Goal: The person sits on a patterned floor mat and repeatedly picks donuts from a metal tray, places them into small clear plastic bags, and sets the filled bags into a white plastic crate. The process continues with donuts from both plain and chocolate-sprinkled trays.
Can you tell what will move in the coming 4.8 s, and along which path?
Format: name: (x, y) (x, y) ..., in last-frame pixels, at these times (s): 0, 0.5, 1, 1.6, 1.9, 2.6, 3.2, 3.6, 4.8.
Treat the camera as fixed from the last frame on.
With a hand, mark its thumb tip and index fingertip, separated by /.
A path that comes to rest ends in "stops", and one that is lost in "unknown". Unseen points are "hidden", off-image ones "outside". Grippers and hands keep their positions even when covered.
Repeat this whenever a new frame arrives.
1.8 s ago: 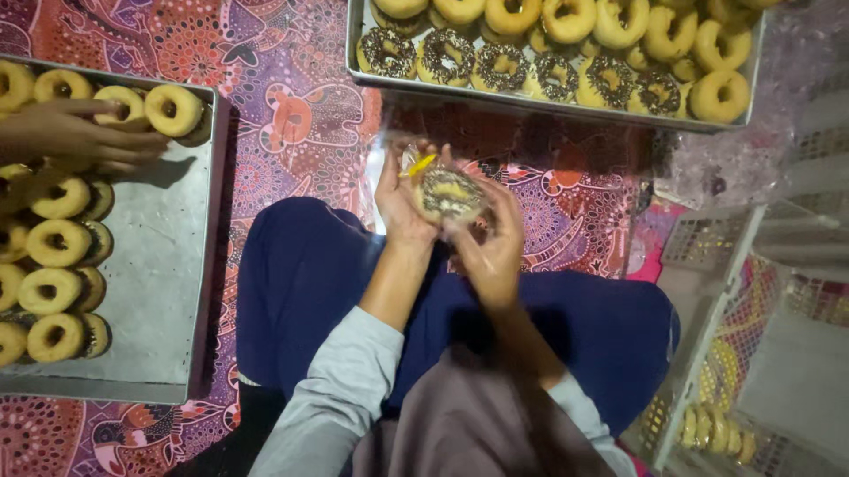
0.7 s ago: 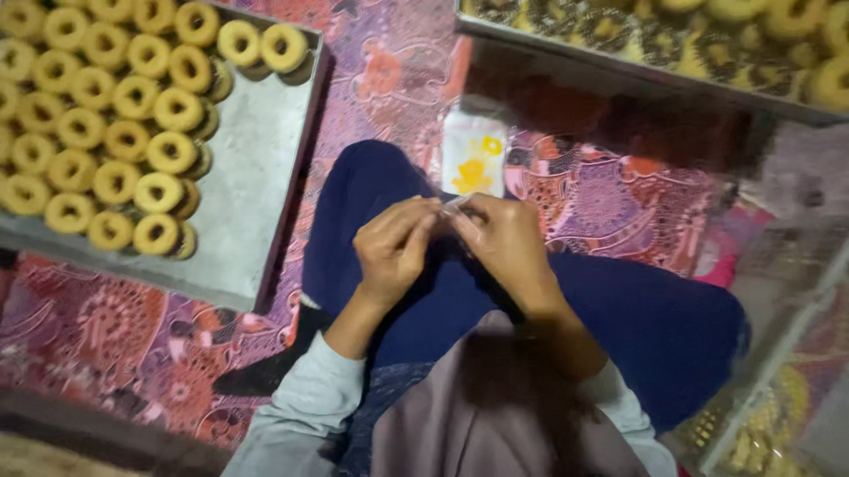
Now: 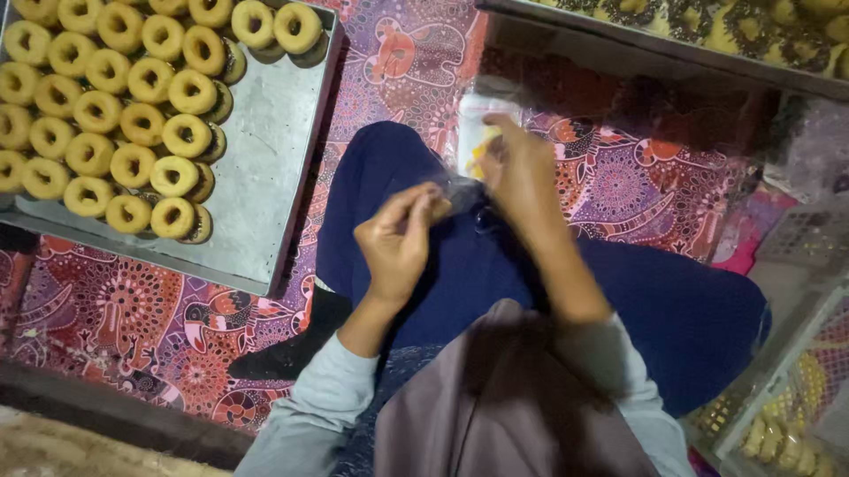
chocolate-sprinkled donut: hidden (436, 243) (443, 211) (428, 186) (563, 156) (588, 173) stops
clear plastic bag with yellow logo: (451, 199) (436, 234) (441, 199) (430, 183) (562, 155) (588, 173) stops
clear plastic bag with yellow logo: hidden hidden (500, 142) (500, 142) (496, 139) (482, 128) (507, 130) (548, 122) (519, 88)
left hand: (418, 200)/(425, 190) (379, 187)/(405, 184) (405, 186)/(410, 186) (403, 199)/(402, 206) (519, 97)/(509, 91) (524, 104)/(515, 102) (494, 120)/(491, 114) (548, 144)/(553, 135) (478, 66)/(516, 63)
right hand: (479, 161)/(482, 120) (458, 206)/(435, 200) (457, 154)/(451, 161) (450, 195)/(460, 175) (576, 143)/(572, 143) (625, 112)/(664, 93) (530, 125)/(526, 116) (558, 147)/(564, 118) (638, 173)/(668, 134)

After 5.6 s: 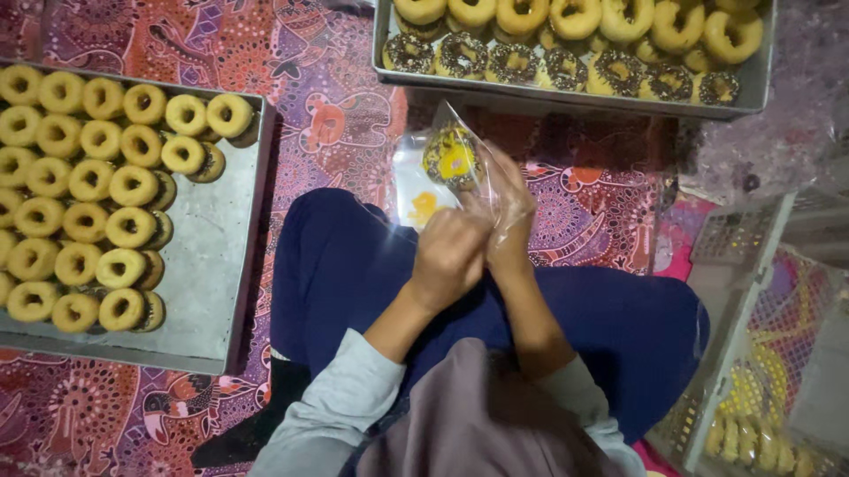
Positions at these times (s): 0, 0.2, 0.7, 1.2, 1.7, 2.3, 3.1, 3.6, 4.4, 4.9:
chocolate-sprinkled donut: (451, 156) (425, 180) (358, 290) (345, 276) (363, 272) (378, 258) (363, 291) (364, 239) (538, 204) hidden
clear plastic bag with yellow logo: (460, 170) (429, 193) (365, 269) (344, 273) (362, 255) (377, 253) (362, 281) (362, 234) (535, 205) hidden
left hand: (490, 237)/(491, 210) (463, 271)/(455, 235) (357, 276)/(351, 271) (322, 248)/(324, 247) (344, 245)/(348, 234) (355, 247)/(358, 237) (324, 259)/(339, 256) (327, 239)/(328, 241) (433, 185)/(435, 167) (440, 186)/(443, 174)
right hand: (472, 188)/(483, 148) (452, 213)/(454, 171) (366, 269)/(368, 268) (356, 264)/(351, 254) (378, 223)/(363, 197) (398, 204)/(392, 183) (384, 257)/(374, 255) (378, 205)/(379, 211) (546, 192)/(554, 185) (474, 166)/(486, 152)

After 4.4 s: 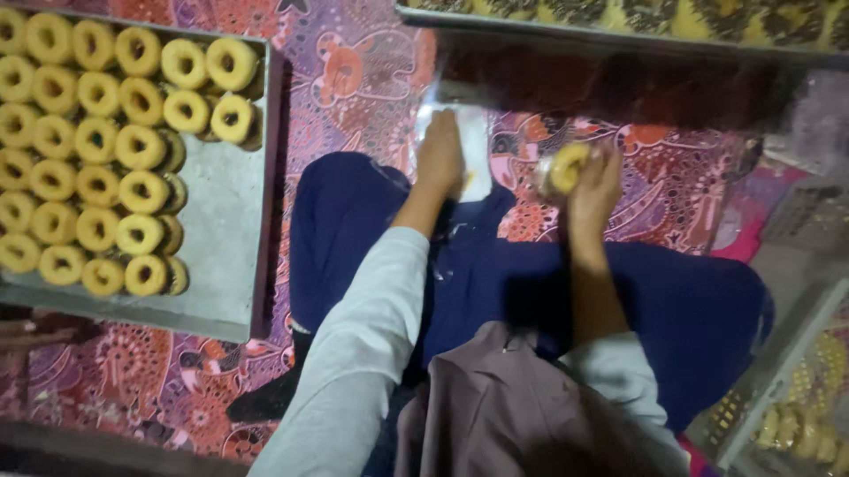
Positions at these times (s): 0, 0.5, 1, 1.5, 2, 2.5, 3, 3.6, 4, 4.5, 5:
chocolate-sprinkled donut: (569, 168) hidden hidden hidden (526, 182) stops
chocolate-sprinkled donut: hidden hidden hidden outside outside (375, 139) (373, 132) (358, 284) (357, 291) (355, 244) (340, 221)
clear plastic bag with yellow logo: (565, 170) hidden hidden hidden (526, 182) stops
clear plastic bag with yellow logo: (458, 152) (450, 149) (437, 138) (330, 117) (280, 112) (276, 129) (279, 198) (280, 356) (280, 367) (304, 290) (308, 248)
left hand: (449, 144)/(452, 122) (457, 144)/(462, 130) (439, 113)/(436, 96) (382, 89)/(365, 69) (309, 106)/(332, 90) (305, 115)/(325, 77) (418, 192)/(387, 174) (333, 246)/(344, 239) (343, 247)/(342, 233) (345, 250)/(314, 231) (305, 237)/(317, 242)
right hand: (579, 154)/(588, 145) (497, 123)/(512, 107) (481, 134)/(478, 108) (417, 128)/(408, 107) outside (378, 173)/(386, 116) (409, 157)/(399, 100) (368, 253)/(373, 242) (339, 263)/(317, 244) (385, 240)/(383, 206) (379, 208)/(381, 209)

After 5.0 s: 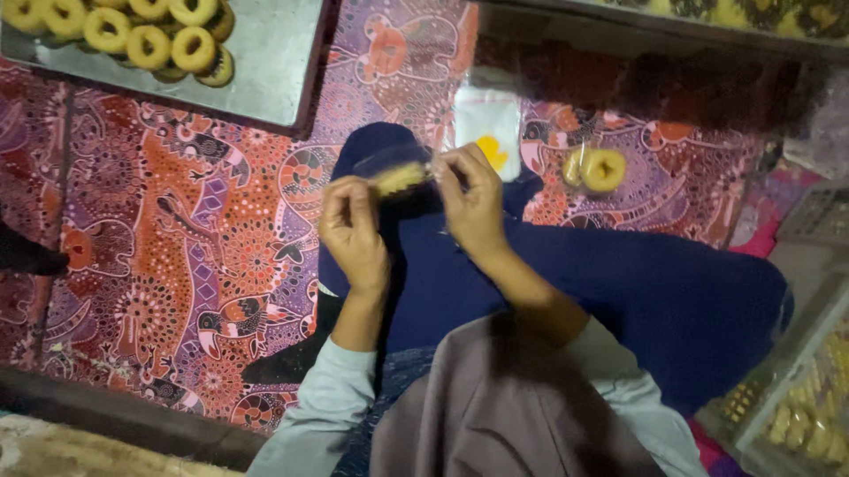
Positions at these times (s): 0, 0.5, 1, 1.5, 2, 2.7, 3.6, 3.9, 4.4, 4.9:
chocolate-sprinkled donut: (604, 170) (604, 170) (620, 171) (664, 177) outside hidden hidden hidden hidden hidden
chocolate-sprinkled donut: (574, 166) (574, 166) (609, 171) (657, 176) (848, 413) hidden hidden hidden hidden hidden
chocolate-sprinkled donut: (398, 182) (470, 198) (628, 161) (674, 175) outside hidden hidden hidden hidden hidden
chocolate-sprinkled donut: hidden hidden hidden hidden hidden hidden outside outside (570, 12) (512, 33)
clear plastic bag with yellow logo: (604, 170) (604, 170) (620, 171) (664, 177) outside hidden hidden hidden hidden hidden
clear plastic bag with yellow logo: (574, 166) (574, 166) (606, 170) (657, 176) (848, 413) hidden hidden hidden hidden hidden
clear plastic bag with yellow logo: (397, 176) (470, 198) (620, 161) (667, 173) outside hidden hidden hidden hidden hidden
clear plastic bag with yellow logo: (486, 133) (486, 133) (486, 133) (486, 133) (496, 137) (599, 150) (509, 93) (473, 62) (460, 59) (528, 67)
left hand: (362, 193)/(372, 200) (453, 199)/(445, 206) (602, 167)/(583, 161) (629, 172)/(629, 164) (496, 120)/(493, 112) (599, 169)/(606, 129) (498, 64)/(486, 46) (443, 43)/(456, 38) (422, 47)/(451, 34) (528, 64)/(534, 44)
right hand: (437, 173)/(437, 175) (486, 189)/(484, 183) (633, 162)/(650, 153) (687, 183)/(675, 167) outside (609, 145)/(616, 125) (531, 121)/(524, 107) outside (593, 38)/(605, 6) (520, 89)/(555, 48)

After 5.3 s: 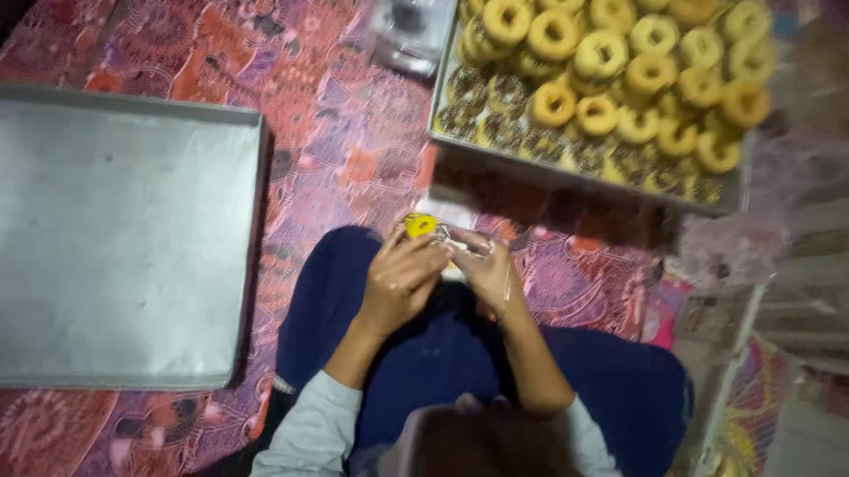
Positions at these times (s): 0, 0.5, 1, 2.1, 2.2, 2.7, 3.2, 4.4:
chocolate-sprinkled donut: (422, 233) (385, 305) (370, 286) (394, 271) (397, 260) (396, 273) (388, 267) (523, 261)
clear plastic bag with yellow logo: (431, 236) (386, 290) (373, 275) (394, 262) (395, 251) (398, 262) (389, 267) (523, 261)
clear plastic bag with yellow logo: hidden (446, 230) (446, 230) (446, 230) (446, 230) (446, 230) (446, 230) (465, 209)
left hand: (446, 268)/(448, 247) (373, 270)/(377, 260) (361, 262)/(362, 247) (376, 259)/(375, 254) (376, 254)/(373, 252) (382, 270)/(384, 262) (351, 286)/(350, 287) (447, 182)/(444, 161)
right hand: (449, 247)/(451, 228) (396, 280)/(396, 267) (439, 256)/(434, 232) (408, 242)/(411, 253) (410, 237)/(412, 247) (407, 241)/(406, 249) (406, 284)/(410, 279) (481, 210)/(488, 186)

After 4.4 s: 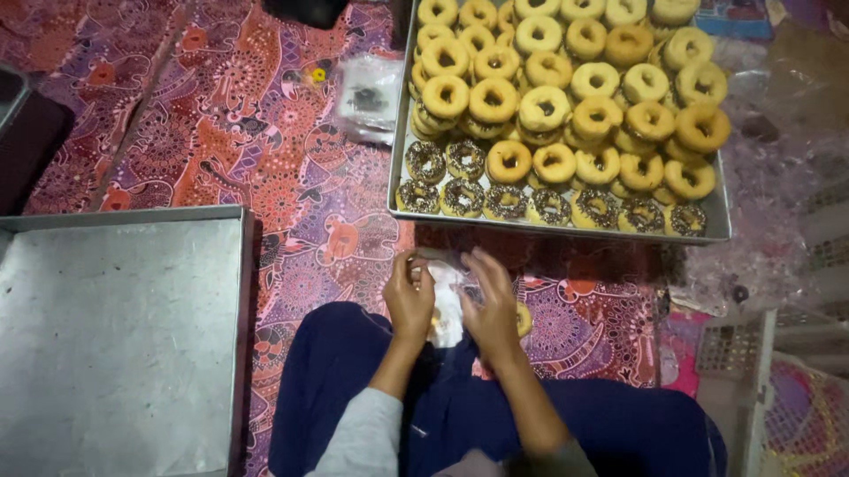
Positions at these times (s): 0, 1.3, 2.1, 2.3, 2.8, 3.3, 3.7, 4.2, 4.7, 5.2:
chocolate-sprinkled donut: (508, 162) (448, 298) (387, 341) (375, 391) (357, 399) (374, 402) (357, 383) (368, 391) (408, 341) (515, 318)
clear plastic bag with yellow logo: (444, 294) (398, 276) (395, 338) (383, 383) (361, 379) (379, 387) (368, 372) (365, 379) (409, 339) (514, 318)
left hand: (425, 270)/(420, 251) (369, 268)/(386, 258) (417, 384)/(414, 361) (365, 378)/(367, 371) (350, 367)/(355, 361) (365, 372)/(367, 360) (370, 386)/(362, 369) (338, 374)/(345, 373) (389, 353)/(387, 355) (433, 297)/(436, 288)
right hand: (459, 294)/(462, 270) (450, 309)/(472, 272) (426, 352)/(421, 328) (406, 368)/(402, 364) (382, 382)/(377, 374) (387, 357)/(372, 334) (399, 391)/(396, 360) (383, 352)/(379, 349) (433, 338)/(436, 327) (514, 300)/(535, 282)

